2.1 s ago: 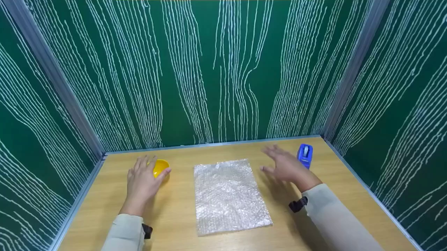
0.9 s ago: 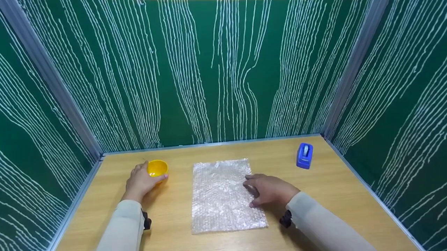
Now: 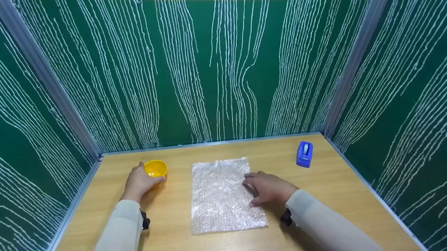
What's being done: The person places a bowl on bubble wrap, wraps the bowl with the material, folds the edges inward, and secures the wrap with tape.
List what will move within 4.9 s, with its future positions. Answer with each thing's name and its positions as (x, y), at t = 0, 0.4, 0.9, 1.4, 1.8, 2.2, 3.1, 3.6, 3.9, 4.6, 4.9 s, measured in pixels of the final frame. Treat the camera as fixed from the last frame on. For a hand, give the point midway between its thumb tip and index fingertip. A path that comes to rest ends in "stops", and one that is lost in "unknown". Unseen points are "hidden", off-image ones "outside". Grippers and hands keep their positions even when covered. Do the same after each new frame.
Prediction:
yellow bowl: (156, 169) (155, 170) (156, 170) (167, 170) (181, 171) (191, 174) (218, 183) (227, 188) stops
left hand: (161, 169) (161, 172) (164, 173) (177, 172) (191, 172) (202, 175) (228, 184) (235, 188) stops

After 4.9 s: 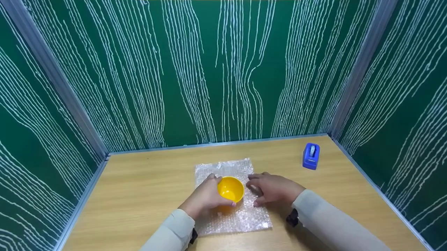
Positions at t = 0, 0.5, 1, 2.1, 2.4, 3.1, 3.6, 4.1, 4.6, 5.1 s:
clear bubble wrap sheet: (232, 211) (232, 211) (232, 211) (226, 218) (227, 216) (230, 217) (232, 217) (233, 218) (232, 219) (229, 221)
right hand: (258, 194) (266, 202) (271, 218) (272, 220) (267, 219) (267, 215) (265, 213) (268, 209) (263, 205) (264, 200)

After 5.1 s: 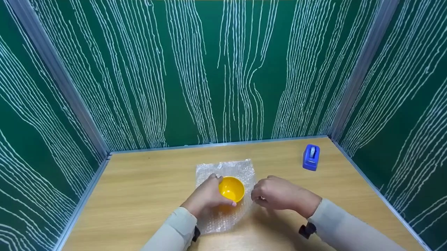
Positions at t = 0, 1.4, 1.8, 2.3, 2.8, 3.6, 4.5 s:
clear bubble wrap sheet: (231, 211) (228, 207) (228, 206) (229, 202) (230, 199) stops
left hand: (239, 191) (237, 191) (236, 182) (236, 180) (238, 183) (237, 185) (236, 186)
right hand: (264, 200) (250, 184) (246, 182) (242, 180) (240, 180) (245, 176) (261, 170)

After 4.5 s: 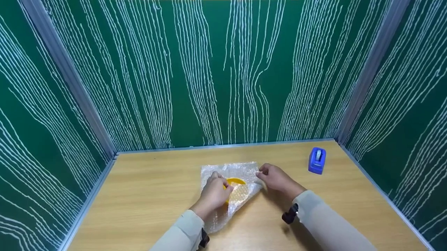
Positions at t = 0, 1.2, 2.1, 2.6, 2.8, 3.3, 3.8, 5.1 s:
right hand: (266, 172) (264, 169) (261, 172) (260, 173) (260, 173) (258, 174) (254, 180) (256, 177)

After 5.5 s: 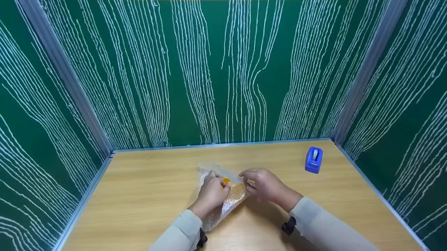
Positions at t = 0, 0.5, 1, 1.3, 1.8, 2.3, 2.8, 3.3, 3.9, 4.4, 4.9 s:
clear bubble wrap sheet: (231, 197) (231, 198) (229, 199) (224, 201) (220, 199) stops
left hand: (237, 189) (236, 188) (236, 187) (230, 181) (204, 165) (200, 171) (203, 172) (205, 172) (205, 169) (207, 167) (214, 163)
right hand: (252, 182) (249, 188) (247, 196) (247, 197) stops

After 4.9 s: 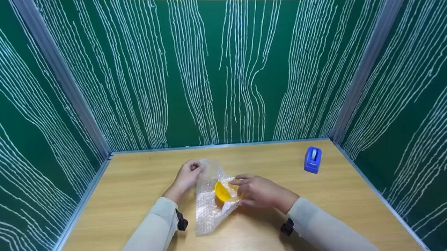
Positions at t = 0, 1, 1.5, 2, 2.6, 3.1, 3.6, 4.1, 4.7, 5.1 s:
left hand: (212, 165) (234, 180) (239, 188) (240, 190) (236, 192) (225, 214) (223, 224) (224, 230) (222, 222) (223, 217)
right hand: (248, 200) (246, 198) (246, 194) stops

